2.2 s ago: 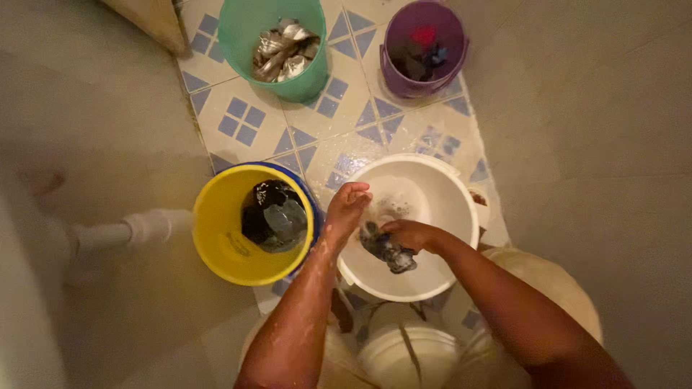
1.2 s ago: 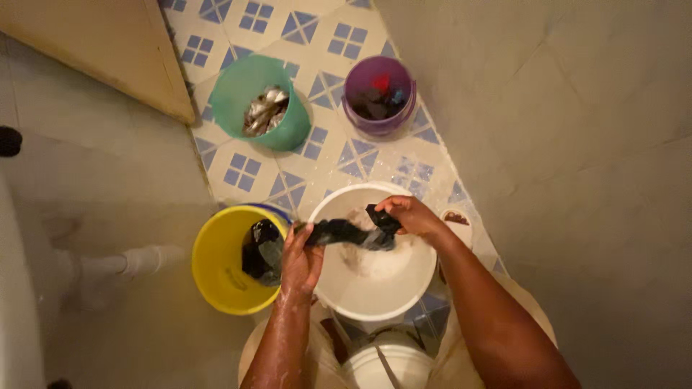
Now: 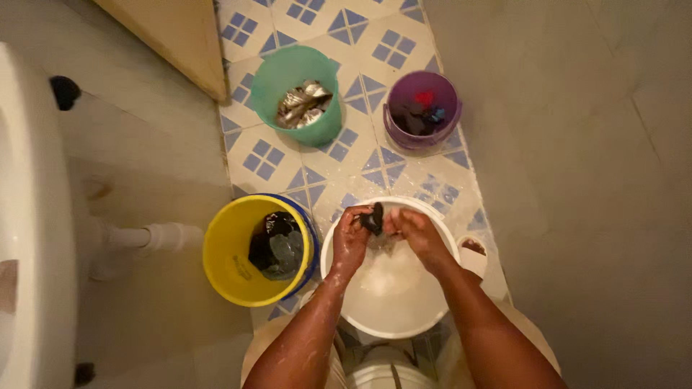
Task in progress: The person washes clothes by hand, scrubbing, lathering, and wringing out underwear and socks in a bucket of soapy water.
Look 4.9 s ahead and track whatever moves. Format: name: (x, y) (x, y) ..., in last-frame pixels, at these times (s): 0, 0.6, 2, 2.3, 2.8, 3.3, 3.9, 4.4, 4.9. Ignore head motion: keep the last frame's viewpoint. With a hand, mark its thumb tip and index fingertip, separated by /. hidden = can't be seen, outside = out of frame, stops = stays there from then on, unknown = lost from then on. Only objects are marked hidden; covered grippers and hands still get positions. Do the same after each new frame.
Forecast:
black sock with pale patch: (373, 219) (384, 215) (379, 230) (382, 248) (376, 259) (400, 243) (376, 241) (393, 227) (398, 233)
left hand: (364, 219)/(367, 208) (358, 216)/(364, 208) (373, 240)/(362, 224) (376, 243)/(361, 229) (368, 257)/(354, 245) (390, 250)/(375, 234) (359, 235)/(358, 208) (343, 229)/(336, 211) (333, 227)/(326, 211)
right hand: (392, 217)/(385, 227) (407, 207)/(396, 202) (389, 235)/(387, 233) (385, 258)/(382, 247) (385, 266)/(385, 245) (408, 242)/(411, 220) (396, 230)/(394, 229) (457, 203)/(449, 204) (448, 220)/(455, 227)

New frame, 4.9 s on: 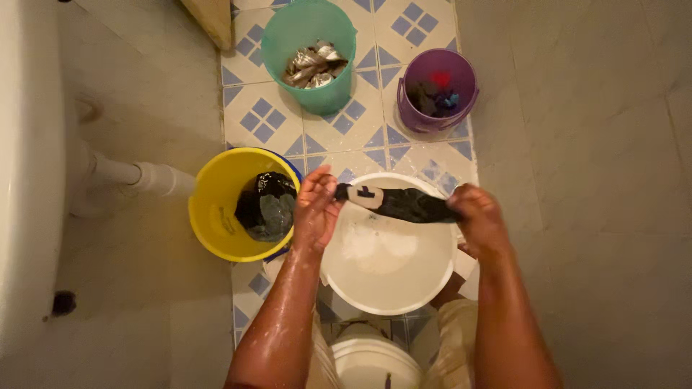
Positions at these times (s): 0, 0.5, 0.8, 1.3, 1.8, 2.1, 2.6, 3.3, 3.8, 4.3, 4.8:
black sock with pale patch: (398, 203) (373, 207) (377, 201) (395, 213) (390, 211) (366, 216) (372, 204) (383, 229) (400, 227) (392, 229) (396, 207)
left hand: (331, 188)/(326, 171) (329, 189)/(322, 171) (324, 189)/(320, 173) (377, 235)/(377, 215) (318, 192)/(331, 197) (314, 178)/(321, 179) (364, 204)/(364, 201) (362, 214)/(359, 201) (366, 208)/(360, 198) (380, 216)/(374, 221) (364, 191)/(367, 195)
right hand: (450, 196)/(457, 204) (401, 223)/(404, 223) (420, 193)/(421, 193) (408, 198)/(409, 195) (432, 195)/(429, 193) (401, 212)/(399, 208) (371, 215)/(375, 196) (354, 254)/(354, 256) (362, 248)/(360, 247) (400, 227)/(394, 223) (434, 199)/(436, 195)

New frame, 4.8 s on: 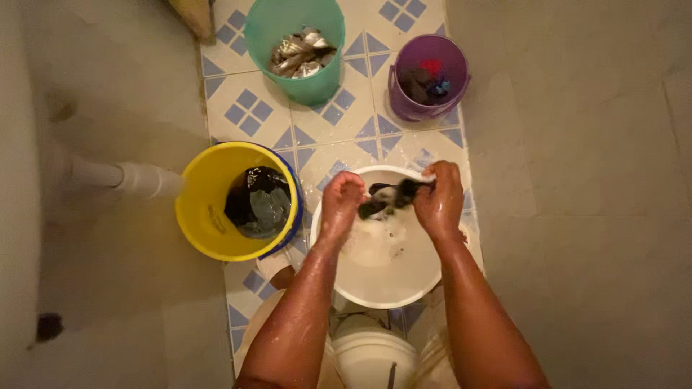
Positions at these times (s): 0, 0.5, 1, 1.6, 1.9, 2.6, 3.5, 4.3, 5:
black sock with pale patch: (391, 197) (376, 197) (380, 212) (367, 190) (392, 192) (393, 169) (398, 191) (428, 179) (426, 176)
left hand: (359, 182)/(362, 186) (361, 195)/(362, 190) (357, 196)/(356, 189) (362, 199)/(363, 182) (390, 217)/(388, 182) (381, 181)/(384, 174) (390, 211)/(386, 179) (388, 192)/(386, 189) (403, 235)/(398, 231)
right hand: (429, 188)/(432, 185) (389, 201)/(386, 205) (361, 239)/(362, 242) (391, 195)/(386, 195) (409, 187)/(401, 182) (390, 174)/(398, 155) (390, 191)/(384, 188) (464, 159)/(485, 137) (470, 191)/(466, 186)

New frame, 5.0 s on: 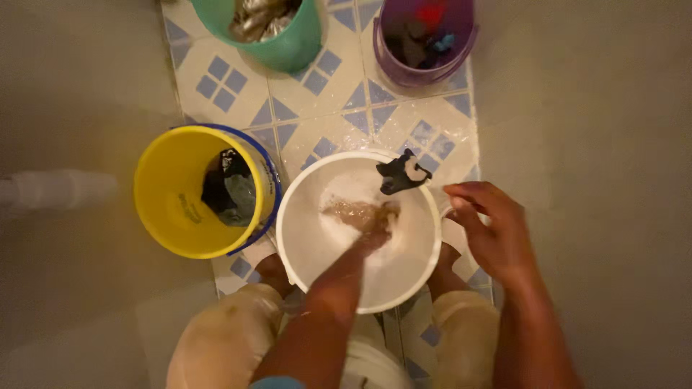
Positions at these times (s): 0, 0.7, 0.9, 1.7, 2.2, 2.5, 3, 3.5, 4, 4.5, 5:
black sock with pale patch: hidden (357, 217) (351, 202) (353, 197) (351, 204) (356, 201) (360, 207) (355, 214) (357, 217) (353, 209) (360, 213)
left hand: (397, 220)/(393, 214) (334, 232)/(342, 207) (291, 194)/(293, 174) (343, 199)/(340, 192) (325, 189)/(321, 180) (347, 221)/(339, 195) (349, 204)/(344, 188) (334, 206)/(332, 191) (344, 210)/(334, 196) (343, 215)/(333, 206) (351, 209)/(347, 180)
right hand: (455, 198)/(453, 188) (394, 194)/(388, 189) (430, 182)/(425, 172) (360, 197)/(359, 180) (362, 208)/(354, 188) (378, 194)/(369, 191) (369, 215)/(373, 198) (364, 222)/(367, 205) (364, 214)/(368, 194) (367, 212)/(368, 186) (378, 197)/(375, 186)

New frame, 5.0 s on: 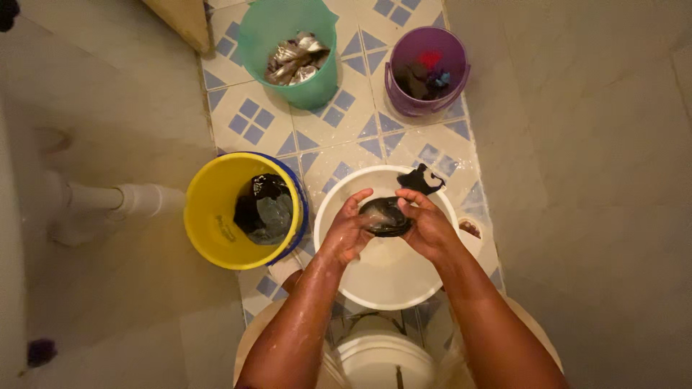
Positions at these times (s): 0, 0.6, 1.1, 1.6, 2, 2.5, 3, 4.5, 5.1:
black sock with pale patch: (385, 217) (380, 206) (376, 211) (381, 224) (376, 226) (379, 243) (382, 255) (388, 226) (386, 216)
left hand: (377, 214)/(372, 191) (357, 201)/(353, 176) (326, 188)/(324, 178) (377, 234)/(377, 223) (361, 243)/(369, 222) (365, 256)/(361, 250) (368, 230)/(362, 229) (372, 222)/(372, 219) (368, 194)/(366, 194)
right hand: (401, 201)/(397, 193) (401, 192)/(402, 191) (425, 203)/(421, 198) (386, 232)/(384, 220) (387, 232)/(383, 226) (407, 262)/(403, 250) (389, 266)/(393, 261) (413, 208)/(413, 206) (393, 209)/(387, 208)

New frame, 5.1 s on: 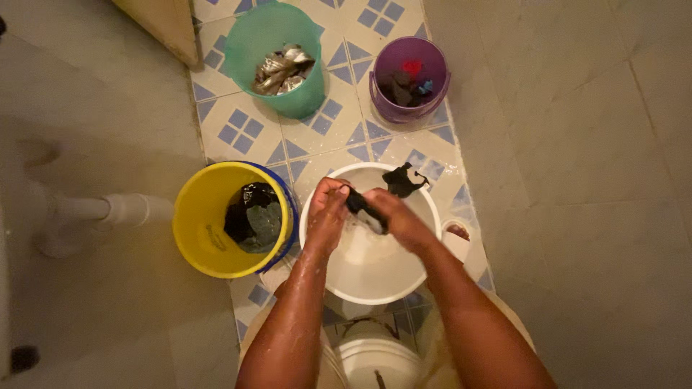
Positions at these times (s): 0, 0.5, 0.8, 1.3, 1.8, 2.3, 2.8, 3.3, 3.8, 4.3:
black sock with pale patch: (403, 179) (403, 179) (400, 184) (405, 175) (341, 254) (325, 238) (358, 220) (353, 205) (352, 220) (356, 219)
black sock with pale patch: (364, 210) (342, 202) (350, 203) (335, 202) (344, 199) (325, 224) (360, 217) (358, 207) (354, 208) (360, 216)
left hand: (345, 187)/(344, 188) (336, 195)/(344, 195) (340, 197)/(350, 196) (330, 194)/(338, 194) (345, 203)/(346, 198) (313, 208)/(318, 208) (393, 208)/(392, 208) (372, 208)/(377, 218) (365, 211)/(378, 207) (365, 218)/(370, 221)
right hand: (371, 202)/(366, 202) (363, 200)/(356, 198) (422, 175)/(416, 189) (417, 164)/(419, 161) (362, 244)/(348, 244) (338, 228)/(329, 205) (387, 236)/(389, 234) (376, 205)/(378, 200) (343, 261)/(348, 250) (351, 241)/(362, 245)

